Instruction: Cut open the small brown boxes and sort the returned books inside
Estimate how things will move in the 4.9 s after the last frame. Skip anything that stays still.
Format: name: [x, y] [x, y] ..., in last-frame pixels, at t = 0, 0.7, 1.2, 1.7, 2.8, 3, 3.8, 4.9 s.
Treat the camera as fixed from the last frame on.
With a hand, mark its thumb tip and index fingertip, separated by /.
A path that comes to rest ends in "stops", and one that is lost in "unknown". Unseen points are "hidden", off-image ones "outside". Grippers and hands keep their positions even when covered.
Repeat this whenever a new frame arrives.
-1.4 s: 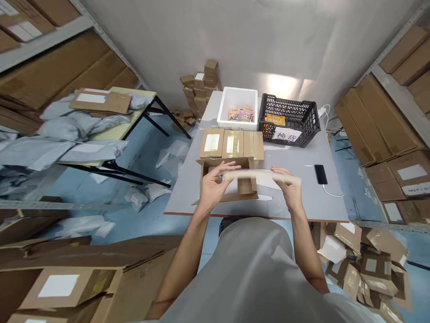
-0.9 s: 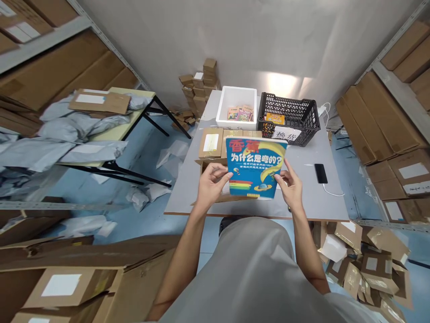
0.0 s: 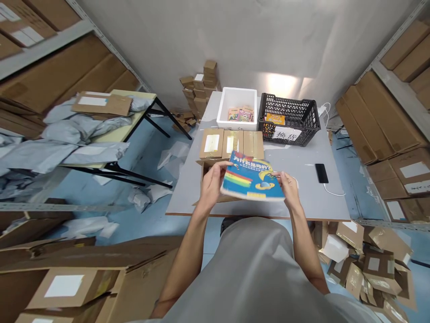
blue children's book: [253, 178] [276, 175] [256, 159] [262, 172] [281, 94] [273, 120] stops
open cardboard box with packing paper: [214, 179] [214, 179] [214, 179] [214, 179] [214, 179] [214, 179] [236, 182] [381, 293]
left hand: [222, 165]/[232, 168] [287, 199]/[301, 192] [251, 163]/[253, 162] [256, 168]/[257, 165] [275, 96]/[272, 92] [249, 118]/[246, 122] unknown
right hand: [279, 172]/[272, 177] [270, 182]/[261, 182] [265, 173]/[261, 167] [271, 174]/[269, 169] [299, 93]/[298, 87] [289, 129]/[290, 129] [261, 183]/[257, 183] outside/[410, 317]

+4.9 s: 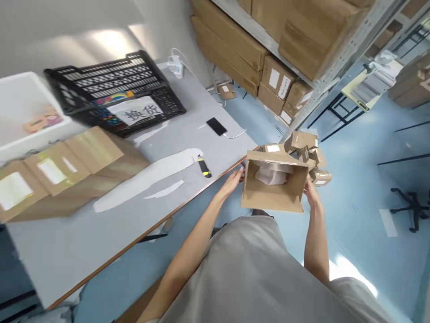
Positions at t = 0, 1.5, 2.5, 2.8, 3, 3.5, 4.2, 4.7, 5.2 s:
open cardboard box with packing paper: [275, 181] [285, 160] stops
small taped brown box with white labels: [19, 190] [19, 190] [19, 190] [12, 198] [10, 204] [75, 239] [131, 221] [121, 224] [128, 223]
left hand: [244, 166]/[249, 171] [93, 238]/[109, 227] [44, 194]/outside [48, 194]/outside [48, 204]/outside [89, 266]/[24, 274] [121, 260]/[98, 245] [92, 257]/[95, 247] [101, 265]/[112, 255]
right hand: [306, 174]/[298, 178] [154, 194]/[162, 192] [69, 199]/[65, 178] [67, 198]/[68, 178] [71, 195]/[69, 176] [118, 217]/[113, 195] [149, 220]/[163, 206] [138, 219]/[147, 204] [157, 215]/[165, 212]

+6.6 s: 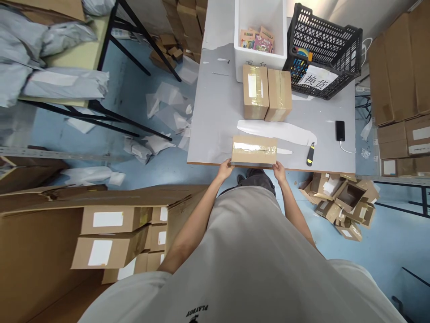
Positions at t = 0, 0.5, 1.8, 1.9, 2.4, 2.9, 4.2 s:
small taped brown box with white labels: [254, 151] [255, 145] [254, 149] [254, 150] [252, 151] [264, 150] [266, 147]
left hand: [233, 165]/[234, 159] [234, 157]/[234, 149] [230, 151]/[232, 145] [230, 152]/[231, 147] [227, 152]/[230, 153] [242, 152]/[244, 158] [240, 151]/[241, 154]
right hand: [271, 162]/[271, 159] [277, 154]/[276, 150] [280, 153]/[276, 150] [279, 154]/[275, 151] [270, 159]/[270, 151] [286, 150]/[287, 147] [293, 153]/[295, 149]

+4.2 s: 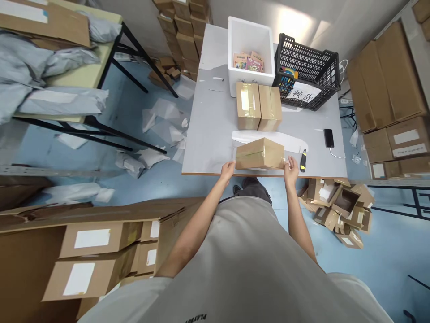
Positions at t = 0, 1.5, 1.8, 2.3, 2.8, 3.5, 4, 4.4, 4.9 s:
small taped brown box with white labels: [260, 154] [258, 154] [270, 156] [246, 152] [269, 153] [280, 142] [262, 159] stops
small taped brown box with narrow label: [248, 105] [248, 105] [248, 105] [248, 105] [248, 105] [248, 105] [248, 105] [246, 103] [225, 98]
small plain taped brown box: [270, 108] [270, 108] [270, 108] [270, 108] [270, 108] [270, 108] [270, 108] [267, 106] [249, 103]
left hand: [235, 160]/[236, 163] [254, 167]/[251, 156] [254, 163]/[252, 156] [233, 160]/[232, 153] [255, 151]/[253, 150] [270, 145]/[262, 143] [238, 135]/[230, 135] [244, 113]/[237, 109] [221, 108]/[219, 103]
right hand: [286, 159]/[288, 155] [284, 161]/[283, 157] [285, 159]/[283, 158] [259, 157]/[260, 158] [291, 154]/[286, 154] [300, 147]/[294, 144] [280, 138]/[286, 136] [271, 112]/[276, 114] [252, 115]/[253, 112]

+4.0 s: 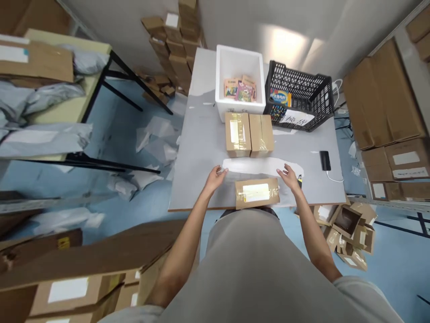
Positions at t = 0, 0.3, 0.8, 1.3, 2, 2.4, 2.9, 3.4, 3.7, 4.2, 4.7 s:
small taped brown box with white labels: [257, 193] [257, 193] [257, 193] [257, 193] [252, 184] [254, 183] [256, 184] stops
small taped brown box with narrow label: [238, 134] [237, 134] [215, 130] [214, 138] stops
small plain taped brown box: [261, 135] [260, 135] [240, 134] stops
black and yellow utility knife: [300, 181] [300, 181] [300, 181] [300, 181] [300, 181] [301, 183] [299, 179] [254, 191] [251, 189] stops
left hand: [229, 168]/[222, 165] [236, 145]/[228, 139] [211, 143]/[209, 135] [228, 174]/[229, 177] [242, 183]/[231, 177] [241, 190]/[231, 179] [242, 193]/[237, 182] [241, 195]/[241, 180] stops
right hand: [275, 169]/[281, 164] [264, 143]/[270, 141] [244, 148]/[246, 142] [280, 168]/[277, 171] [284, 176]/[283, 176] [299, 184]/[303, 183] [298, 173]/[296, 176] [246, 190]/[251, 187] stops

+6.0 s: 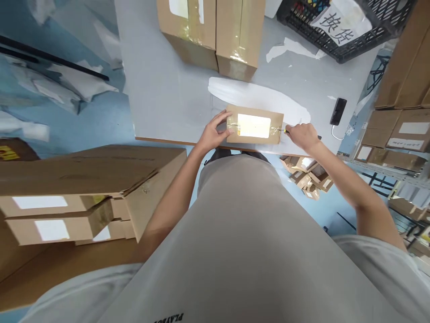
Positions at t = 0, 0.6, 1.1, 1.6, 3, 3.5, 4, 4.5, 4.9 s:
small taped brown box with white labels: [255, 126] [250, 129] [235, 125] [263, 131] [266, 131] [266, 134] [267, 134] [266, 131] [269, 129]
black and yellow utility knife: [290, 132] [290, 136] [280, 135] [295, 130] [248, 147] [250, 154] [254, 153] [300, 140] [298, 140]
left hand: [233, 132]/[231, 113] [232, 127]/[223, 112] [204, 120]/[196, 107] unknown
right hand: [286, 132]/[289, 132] [288, 138]/[285, 139] [265, 129]/[267, 136] [281, 127]/[284, 130] [251, 151]/[249, 144] [253, 161]/[252, 154] [259, 162]/[252, 155] [294, 140]/[291, 133] [291, 142]/[287, 133]

